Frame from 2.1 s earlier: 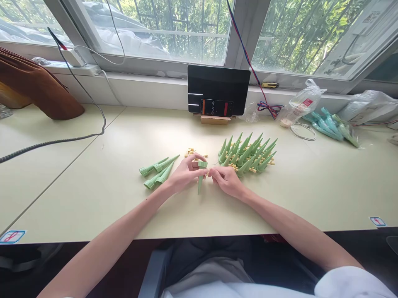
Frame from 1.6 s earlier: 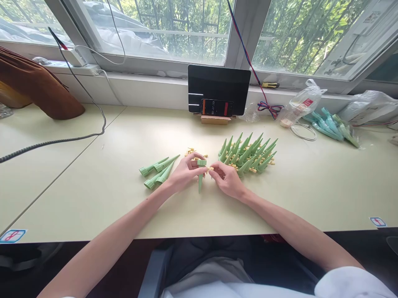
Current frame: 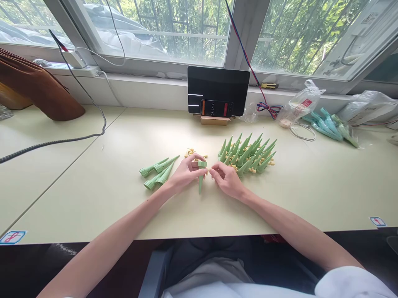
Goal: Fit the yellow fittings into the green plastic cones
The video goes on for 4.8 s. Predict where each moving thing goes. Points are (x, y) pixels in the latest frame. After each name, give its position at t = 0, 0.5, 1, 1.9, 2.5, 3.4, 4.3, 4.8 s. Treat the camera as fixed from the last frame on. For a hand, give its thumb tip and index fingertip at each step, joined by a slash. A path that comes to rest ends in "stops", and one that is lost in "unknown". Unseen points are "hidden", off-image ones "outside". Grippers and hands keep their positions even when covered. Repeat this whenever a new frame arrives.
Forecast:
left hand: (210, 170)/(206, 163) (210, 170)/(207, 164) (210, 169)/(205, 161) (212, 173)/(205, 170) stops

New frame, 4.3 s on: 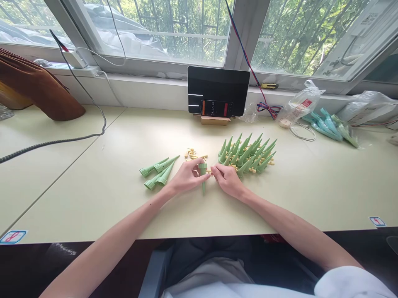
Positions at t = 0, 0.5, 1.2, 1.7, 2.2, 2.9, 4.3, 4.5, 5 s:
right hand: (212, 167)/(217, 178) (210, 171)/(210, 171) (211, 171)/(212, 175) (212, 169)/(216, 177) (212, 168)/(219, 179) (211, 170)/(209, 172) (212, 169)/(218, 180) stops

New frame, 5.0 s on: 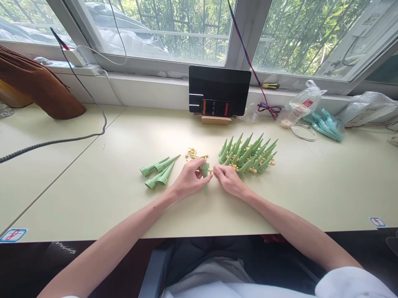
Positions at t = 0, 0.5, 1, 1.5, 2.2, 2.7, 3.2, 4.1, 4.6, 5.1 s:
green plastic cone: (205, 175) (203, 172) (202, 170) (201, 171) (201, 173) (201, 173) (202, 177) (211, 171) (214, 169) (225, 166)
left hand: (212, 175)/(208, 172) (209, 170)/(205, 168) (207, 170)/(207, 161) (207, 170)/(207, 162) (201, 161)/(198, 166) (203, 163)/(203, 161) (201, 163)/(202, 164) (206, 174)/(212, 171) (207, 174)/(211, 177) (224, 177)/(220, 179)
right hand: (213, 166)/(221, 178) (213, 166)/(219, 179) (210, 171)/(215, 181) (212, 172)/(217, 182) (210, 172)/(210, 170) (209, 177)/(205, 172) (209, 181)/(201, 175) (214, 170)/(213, 171) (214, 177)/(212, 173) (196, 202)/(205, 207)

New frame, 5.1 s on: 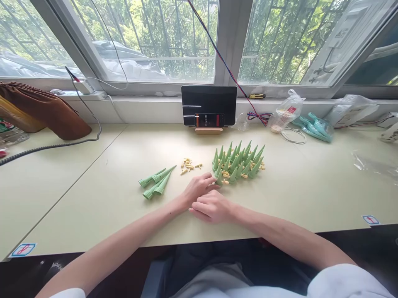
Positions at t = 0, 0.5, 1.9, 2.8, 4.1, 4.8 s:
green plastic cone: (162, 175) (162, 175) (164, 172) (185, 157) (196, 175) (190, 165)
left hand: (218, 184)/(216, 186) (223, 183)/(215, 186) (171, 169)/(167, 173) (187, 155)/(184, 159) (200, 182)/(204, 173) (197, 173)/(196, 167)
right hand: (191, 210)/(201, 215) (194, 205)/(203, 211) (203, 188)/(196, 182) (203, 187)/(197, 185) (203, 188)/(198, 190) (203, 188)/(198, 189)

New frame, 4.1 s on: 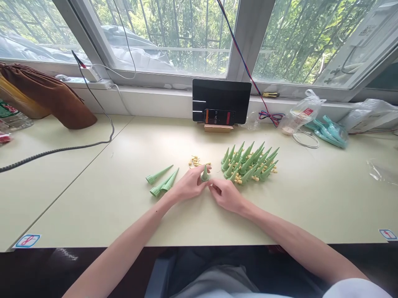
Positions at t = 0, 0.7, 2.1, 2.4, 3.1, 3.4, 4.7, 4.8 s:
green plastic cone: (205, 174) (200, 163) (195, 162) (197, 162) (198, 159) (203, 163) (199, 161) (199, 161)
small yellow fitting: hidden hidden hidden hidden (208, 182) (212, 175) (209, 171) (209, 170)
left hand: (209, 181)/(212, 172) (207, 172)/(205, 165) (204, 170)/(201, 166) (205, 171)/(202, 167) (206, 169)/(205, 166) (210, 174)/(209, 170) (208, 169)/(208, 173) (208, 169)/(207, 173)
right hand: (212, 187)/(206, 189) (211, 187)/(206, 188) (215, 180)/(204, 179) (213, 183)/(204, 184) (212, 177)/(207, 181) (216, 172)/(211, 173) (210, 174)/(210, 168) (210, 175)/(209, 169)

